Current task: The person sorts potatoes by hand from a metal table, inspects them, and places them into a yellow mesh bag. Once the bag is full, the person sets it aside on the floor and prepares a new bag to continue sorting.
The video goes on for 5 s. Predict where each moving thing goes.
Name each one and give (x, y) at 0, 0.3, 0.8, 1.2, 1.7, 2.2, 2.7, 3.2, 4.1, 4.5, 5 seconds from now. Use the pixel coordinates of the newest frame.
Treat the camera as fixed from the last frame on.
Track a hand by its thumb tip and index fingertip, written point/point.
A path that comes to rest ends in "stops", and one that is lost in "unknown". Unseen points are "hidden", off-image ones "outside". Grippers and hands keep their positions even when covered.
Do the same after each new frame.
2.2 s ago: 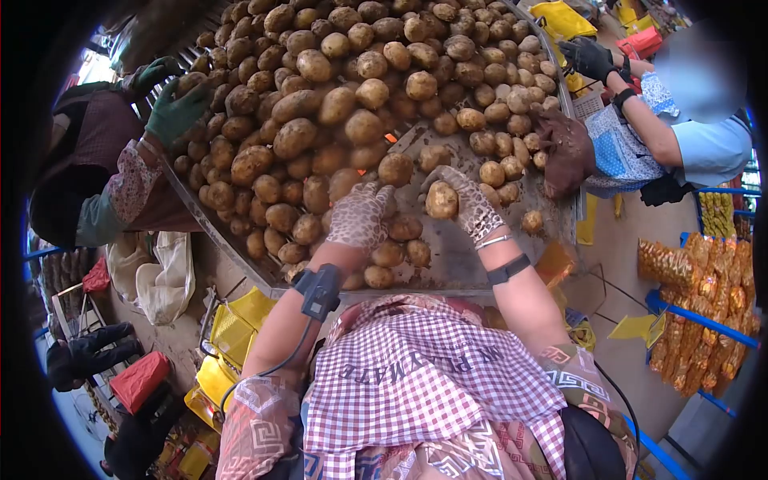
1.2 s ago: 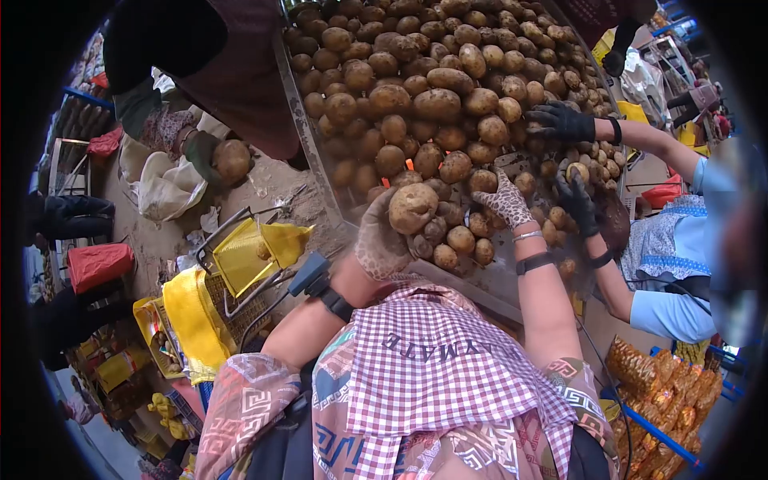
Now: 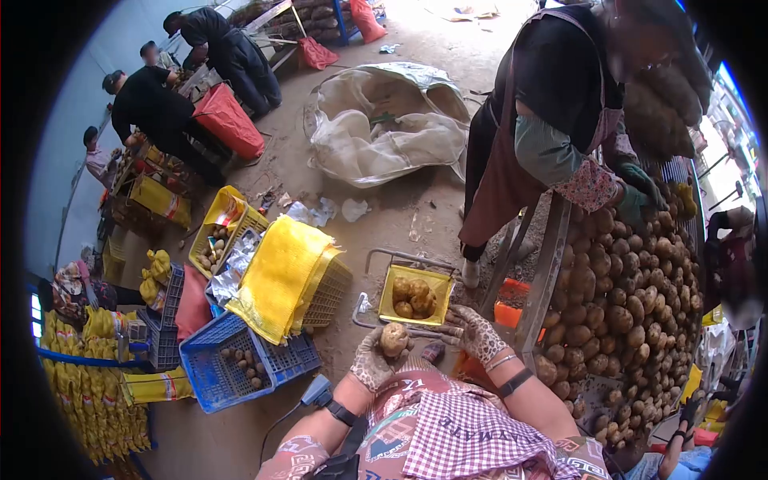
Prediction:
round tan potato: hidden hidden (617, 399) (603, 399) (579, 430) (584, 424) (576, 435) (557, 420) hidden hidden hidden
small tan potato: hidden hidden hidden (613, 443) (607, 441) (586, 441) stops
small tan potato: hidden hidden hidden hidden hidden (626, 420) (625, 404) (579, 421) hidden hidden hidden
muddy round potato: hidden hidden hidden hidden hidden hidden (595, 413) (587, 395) hidden hidden hidden
muddy brown potato: hidden hidden hidden hidden hidden hidden hidden hidden hidden (588, 371) (599, 400)
left hand: (375, 322)/(397, 322) (367, 136)/(379, 134) (549, 377)/(549, 383) (595, 397)/(592, 397) (593, 413)/(591, 423) (601, 411)/(594, 413) (592, 422)/(590, 429) (574, 404)/(579, 405) (425, 147)/(436, 143) (518, 339)/(515, 343) (581, 349)/(589, 325)
right hand: (460, 306)/(452, 307) (503, 344)/(493, 335) (604, 406)/(621, 404) (597, 404)/(612, 391) (611, 437)/(619, 436) (623, 420)/(634, 415) (615, 412)/(631, 398) (588, 409)/(607, 388) (542, 406)/(546, 400) (579, 377)/(589, 364) (609, 395)/(604, 386)

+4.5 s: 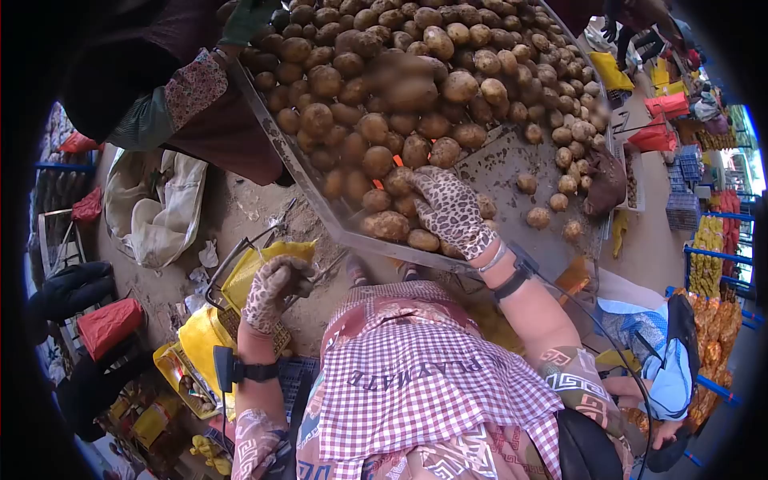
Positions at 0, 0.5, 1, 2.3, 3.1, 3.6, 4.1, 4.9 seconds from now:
muddy brown potato: (422, 182) (481, 189) hidden hidden hidden hidden hidden hidden
large round potato: hidden (382, 161) (363, 180) hidden hidden hidden hidden hidden
long muddy potato: (385, 226) (385, 226) (385, 226) (385, 226) (385, 226) (408, 224) (394, 220) (278, 299)
large round potato: hidden hidden hidden hidden hidden hidden (454, 149) (294, 292)
left hand: (281, 267)/(299, 262) (390, 172)/(373, 144) (336, 162)/(360, 158) (237, 309)/(236, 308) (324, 279)/(321, 264) (424, 237)/(410, 202) (366, 192)/(409, 190) (255, 299)/(269, 284)
right hand: (421, 199)/(414, 176) (485, 176)/(473, 170) (470, 147)/(463, 118) (347, 286)/(346, 279) (436, 229)/(434, 207) (495, 226)/(498, 205) (446, 157)/(460, 131) (310, 254)/(285, 263)

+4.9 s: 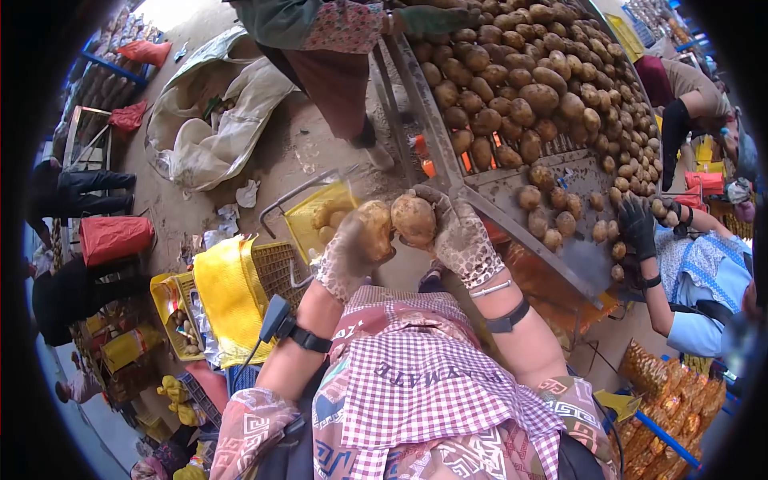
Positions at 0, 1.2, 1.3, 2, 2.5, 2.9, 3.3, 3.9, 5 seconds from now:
yellow mesh bag: (322, 220) (332, 227) (334, 228) (328, 209) (316, 202) (318, 204) (335, 207) (308, 210) (347, 317)
metal bag stand: (302, 222) (302, 222) (302, 222) (327, 234) (315, 228) (315, 228) (318, 225) (313, 227) (354, 272)
left hand: (357, 218)/(372, 210) (308, 234)/(305, 243) (308, 234)/(308, 245) (295, 224)/(300, 232) (289, 227)/(292, 233) (282, 221)/(285, 224) (258, 197)/(268, 201) (252, 201)/(251, 184) (320, 335)/(309, 329)
right hand: (449, 186)/(413, 189) (308, 303)/(309, 293) (291, 298)/(298, 293) (310, 323)/(324, 326) (304, 201)/(311, 219) (308, 215)/(301, 227) (310, 215)/(306, 222) (272, 238)/(273, 242) (373, 363)/(374, 362)

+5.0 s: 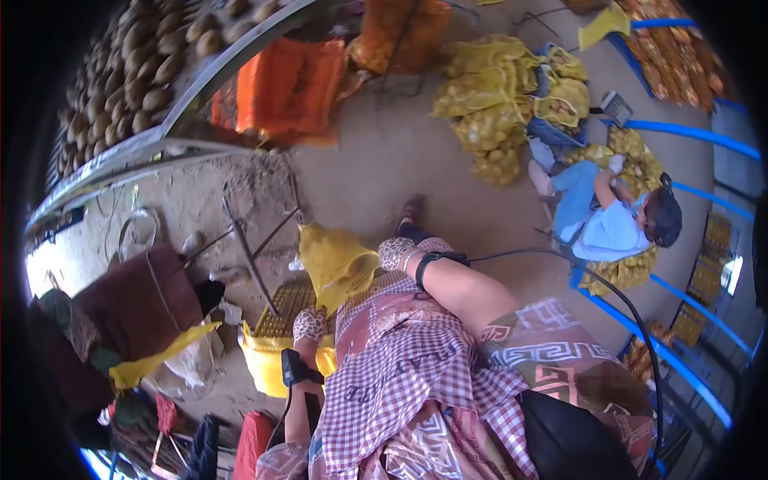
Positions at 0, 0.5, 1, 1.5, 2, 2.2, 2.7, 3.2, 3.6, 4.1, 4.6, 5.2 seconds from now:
yellow mesh bag: (337, 264) (453, 190) (534, 201) (525, 164) (518, 149) (506, 148) (506, 148) (506, 148) (506, 148) hidden hidden hidden
left hand: (326, 307)/(320, 314) (458, 199)/(443, 196) (563, 170)/(551, 170) (534, 146)/(532, 144) (497, 128)/(492, 123) (501, 143)/(492, 139) (476, 232)/(466, 231) (458, 294)/(453, 288) (411, 302)/(403, 302) (332, 174)/(309, 172) (231, 38)/(200, 36) outside
right hand: (384, 260)/(389, 258) (513, 213)/(506, 224) (597, 211)/(589, 213) (582, 174)/(576, 174) (546, 147)/(542, 146) (539, 159)/(534, 160) (561, 196)/(559, 196) (557, 187)/(554, 184) (494, 169)/(490, 158) (386, 37)/(375, 32) (267, 18)/(258, 13) outside

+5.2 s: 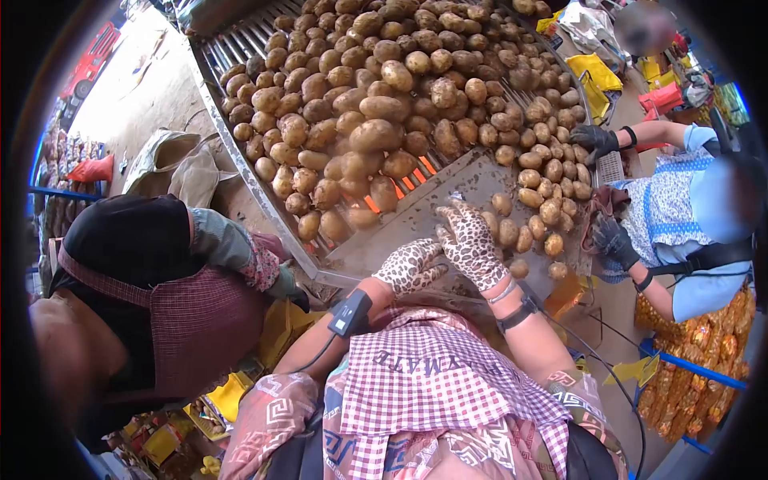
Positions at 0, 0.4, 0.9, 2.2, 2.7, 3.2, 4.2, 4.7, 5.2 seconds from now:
oval tan potato: (384, 193) (380, 191) (405, 213) (326, 327) hidden hidden hidden hidden hidden
muddy brown potato: (400, 164) (400, 164) (400, 164) (324, 291) hidden hidden hidden hidden hidden
round brown potato: hidden hidden hidden hidden (344, 174) (345, 183) (349, 240) (345, 276) (280, 336)
large oblong potato: (374, 136) (374, 136) (374, 136) (374, 136) (374, 136) (374, 136) (374, 136) (422, 208) (267, 305)
left hand: (438, 267)/(442, 244) (369, 231)/(360, 204) (383, 202)/(403, 202) (301, 300)/(325, 288) (239, 317)/(251, 312) (303, 256)/(315, 242) (331, 236)/(362, 230) (327, 244)/(355, 238) (251, 314)/(272, 292)
right hand: (442, 230)/(440, 210) (384, 206)/(384, 171) (423, 219)/(425, 189) (371, 263)/(360, 239) (351, 192)/(340, 164) (352, 213)/(347, 192) (417, 219)/(427, 183) (431, 185)/(415, 189) (393, 247)/(392, 234)

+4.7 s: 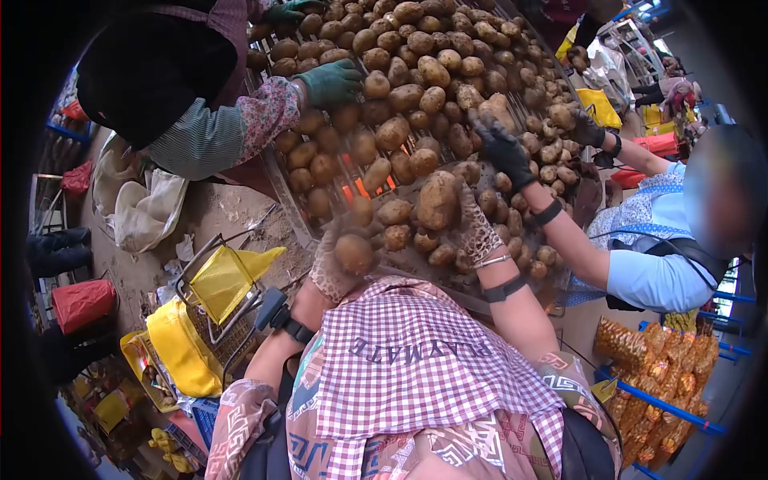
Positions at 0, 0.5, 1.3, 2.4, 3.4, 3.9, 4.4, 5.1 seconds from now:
round brown potato: (353, 253) (267, 309) hidden hidden hidden hidden hidden hidden
large oblong potato: (438, 200) (259, 272) hidden hidden hidden hidden hidden hidden
large oval potato: hidden hidden (418, 151) (353, 220) (325, 278) (333, 284) (264, 316) hidden
large oval potato: hidden hidden hidden (409, 118) (329, 239) (336, 241) (243, 284) hidden
round brown potato: hidden hidden hidden hidden (411, 152) (416, 188) (279, 276) hidden
left hand: (342, 218)/(369, 216) (239, 281)/(265, 260) (202, 294)/(216, 282) (336, 188)/(362, 180) (301, 241)/(334, 225) (372, 259)/(367, 228) (237, 289)/(253, 263) (223, 264)/(230, 258)
right hand: (452, 180)/(431, 181) (404, 232)/(403, 220) (415, 160)/(413, 135) (410, 122)/(419, 105) (413, 176)/(403, 147) (426, 175)/(413, 169) (370, 226)/(366, 200) (468, 222)/(474, 203)

